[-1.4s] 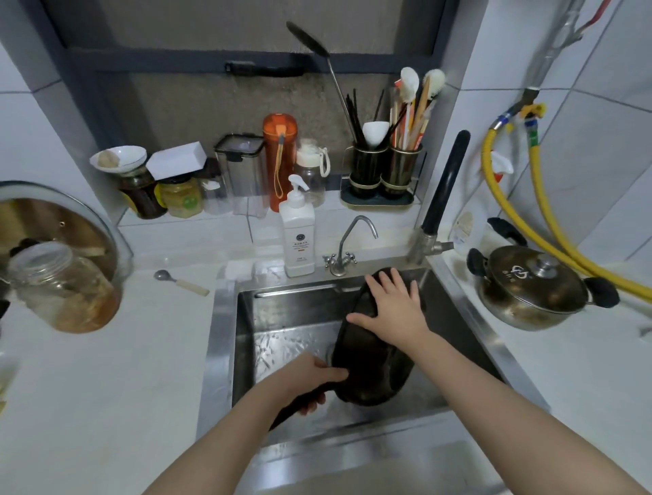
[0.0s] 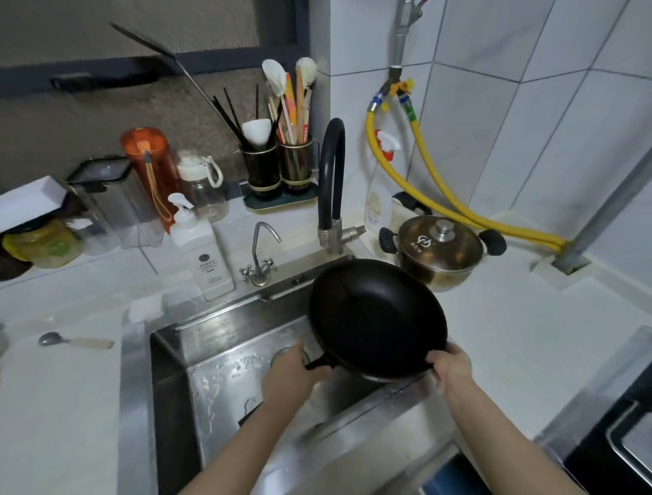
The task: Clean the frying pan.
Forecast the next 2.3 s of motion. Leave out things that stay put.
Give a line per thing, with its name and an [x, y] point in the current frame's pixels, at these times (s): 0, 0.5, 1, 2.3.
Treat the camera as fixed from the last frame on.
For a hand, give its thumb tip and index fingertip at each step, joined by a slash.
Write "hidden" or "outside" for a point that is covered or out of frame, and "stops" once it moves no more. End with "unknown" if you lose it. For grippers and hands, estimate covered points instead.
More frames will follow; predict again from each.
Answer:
black frying pan: [378, 319] [431, 328] [522, 342] [553, 328]
left hand: [330, 364]/[309, 346] [387, 380]/[384, 385] [464, 369]/[462, 384] [497, 350]/[492, 353]
right hand: [427, 365]/[429, 345] [495, 378]/[500, 354] [584, 404]/[593, 381] [612, 385]/[625, 368]

